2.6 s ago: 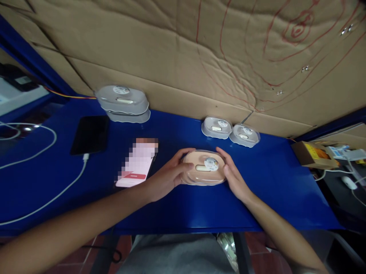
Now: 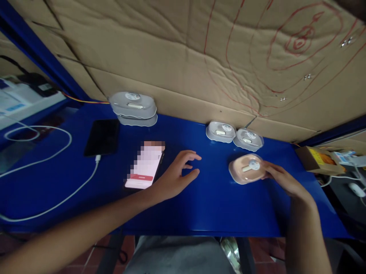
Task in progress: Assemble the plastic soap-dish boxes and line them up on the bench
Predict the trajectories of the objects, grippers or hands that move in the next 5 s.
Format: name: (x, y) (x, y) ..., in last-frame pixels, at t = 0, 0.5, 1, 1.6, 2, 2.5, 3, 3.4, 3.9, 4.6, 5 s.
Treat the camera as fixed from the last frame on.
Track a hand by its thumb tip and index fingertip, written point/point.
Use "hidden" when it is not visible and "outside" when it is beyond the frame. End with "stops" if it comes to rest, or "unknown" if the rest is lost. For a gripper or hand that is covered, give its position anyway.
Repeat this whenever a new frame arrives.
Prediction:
peach soap-dish body: (246, 170) (246, 152) (246, 137) stops
gray soap-dish body: (220, 132) (220, 132) (220, 132) (191, 145) (200, 171) (205, 175) (198, 181) (201, 183) (220, 169) (206, 175) (203, 175)
clear lid with sticker (peach dish): (250, 165) (249, 148) (249, 134) stops
clear lid with sticker: (223, 128) (223, 128) (223, 128) (192, 140) (202, 164) (207, 147) stops
cream soap-dish tray: hidden hidden hidden hidden hidden hidden hidden hidden (201, 181) (187, 175) (189, 162)
left hand: (198, 169)/(202, 160) (201, 172)/(205, 168) (199, 171)/(205, 167) (191, 163)/(194, 144) (200, 184)/(202, 150) (196, 186)/(204, 175) (198, 196)/(202, 170) (200, 197)/(208, 169) (195, 184)/(202, 159) (198, 179)/(197, 160) (194, 153)/(203, 156)

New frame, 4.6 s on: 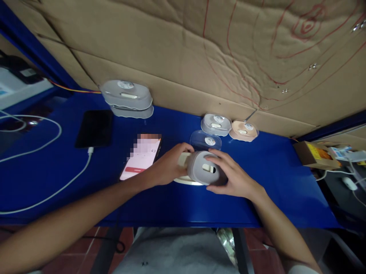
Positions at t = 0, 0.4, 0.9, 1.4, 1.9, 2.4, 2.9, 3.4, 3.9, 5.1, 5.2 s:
gray soap-dish body: (203, 168) (200, 168) (198, 169) (200, 167) (192, 171) (193, 162) (195, 161) (197, 161) (200, 154) hidden hidden
clear lid with sticker: (206, 141) (206, 141) (206, 141) (206, 141) (210, 149) (203, 160) (200, 160) (201, 160) (203, 154) hidden hidden
cream soap-dish tray: (184, 169) (186, 156) (193, 151) (199, 166) (193, 170) (194, 161) (196, 161) (198, 162) (197, 154) hidden hidden
left hand: (195, 172)/(194, 154) (191, 146)/(200, 150) (192, 149)/(202, 152) (195, 158)/(198, 154) (192, 155)/(192, 156) (187, 142)/(195, 150) (187, 142)/(196, 150) (186, 141)/(196, 151) (193, 150)/(193, 143) (197, 155)/(197, 158) (197, 156)/(197, 159)
right hand: (208, 189)/(204, 159) (204, 186)/(203, 161) (200, 187)/(198, 161) (212, 177)/(208, 147) (209, 163)/(211, 146) (206, 179)/(206, 154) (201, 182)/(202, 155) (200, 186)/(203, 154) (213, 163)/(216, 140) unknown

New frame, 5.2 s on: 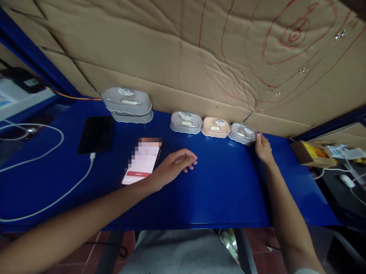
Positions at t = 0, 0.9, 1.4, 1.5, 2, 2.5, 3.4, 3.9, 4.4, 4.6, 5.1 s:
gray soap-dish body: (186, 123) (188, 139) (203, 169) (202, 171) (203, 175) (204, 175) (225, 147) (237, 144) (203, 167) (198, 172) (201, 169)
clear lid with sticker: (186, 118) (188, 134) (204, 164) (203, 165) (210, 155) (209, 150) (211, 146) stops
cream soap-dish tray: hidden hidden hidden hidden (202, 173) (204, 173) (200, 174) (189, 157) (185, 167) (182, 169) (183, 170)
left hand: (197, 158)/(197, 161) (185, 161)/(189, 140) (197, 187)/(201, 162) (196, 187)/(203, 157) (189, 189)/(202, 152) (196, 189)/(204, 155) (191, 177)/(199, 153) (182, 145)/(184, 140) (194, 155)/(200, 152) (193, 153)/(201, 153) (193, 150)/(203, 152)

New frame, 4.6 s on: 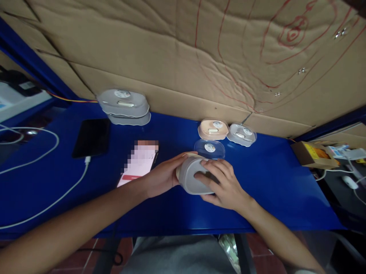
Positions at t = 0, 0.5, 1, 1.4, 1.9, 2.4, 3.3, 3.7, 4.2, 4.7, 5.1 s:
clear lid with sticker: (209, 148) (209, 148) (209, 148) (209, 148) (211, 154) (218, 156) (201, 168) (200, 169) (200, 169) (199, 171) (201, 169)
cream soap-dish tray: (180, 172) (180, 173) (190, 171) (196, 169) (193, 170) (195, 173) hidden hidden hidden hidden hidden
left hand: (191, 155)/(199, 156) (190, 153)/(201, 155) (190, 154)/(202, 156) (189, 154)/(194, 157) (187, 152)/(190, 156) (189, 154)/(193, 158) (185, 150)/(198, 154) (186, 149)/(199, 153) (183, 148)/(196, 151) (186, 148)/(197, 153) (187, 150)/(197, 151)
right hand: (199, 192)/(196, 177) (197, 193)/(196, 170) (196, 193)/(193, 171) (209, 180)/(202, 156) (212, 179)/(210, 158) (217, 170)/(217, 150) (199, 192)/(198, 167) (200, 192)/(198, 166) (203, 190)/(202, 162) (201, 192)/(200, 165) (201, 192)/(201, 163)

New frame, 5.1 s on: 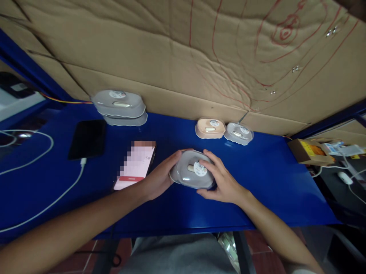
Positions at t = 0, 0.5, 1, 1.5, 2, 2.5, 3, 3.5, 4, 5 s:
peach soap-dish body: (210, 129) (210, 129) (210, 129) (210, 129) (210, 129) (210, 129) (180, 140) (191, 170) (196, 173) (196, 174)
gray soap-dish body: (192, 170) (196, 171) (216, 170) (265, 153) (250, 139) (236, 135) stops
clear lid with sticker (peach dish): (212, 125) (212, 125) (212, 125) (212, 125) (212, 125) (212, 125) (180, 136) (193, 166) (195, 167) (201, 153)
clear lid with sticker: (197, 168) (199, 167) (218, 165) (268, 149) (252, 135) (238, 131) stops
left hand: (183, 149)/(194, 151) (191, 157)/(193, 150) (194, 168)/(197, 158) (197, 177)/(202, 174) (196, 178)/(201, 177) (194, 176)/(200, 175) (184, 160)/(187, 145) (189, 181)/(194, 158) (189, 184)/(196, 161) (190, 189)/(193, 147)
right hand: (198, 191)/(198, 162) (201, 191)/(202, 156) (224, 184)/(218, 156) (273, 159)/(273, 147) (254, 146)/(257, 135) (198, 147)/(199, 124) (187, 160)/(186, 149) (196, 188)/(192, 153) (206, 156)/(200, 140) (205, 165)/(202, 150)

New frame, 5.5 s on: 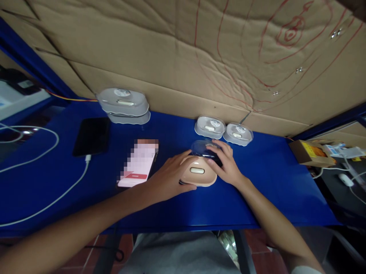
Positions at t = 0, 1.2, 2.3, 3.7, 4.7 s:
peach soap-dish body: (198, 172) (200, 163) (201, 160) (195, 158) (191, 159)
clear lid with sticker (peach dish): (205, 148) (213, 144) stops
cream soap-dish tray: (197, 170) (198, 179) (194, 181) (178, 161) (194, 159)
left hand: (194, 187)/(200, 159) (194, 184)/(193, 148) (193, 169)/(191, 154) (181, 143)/(196, 147) (186, 147)/(199, 148)
right hand: (208, 162)/(205, 149) (204, 175)/(205, 166) (207, 180)/(205, 164) (202, 174)/(194, 159) (197, 177)/(190, 161)

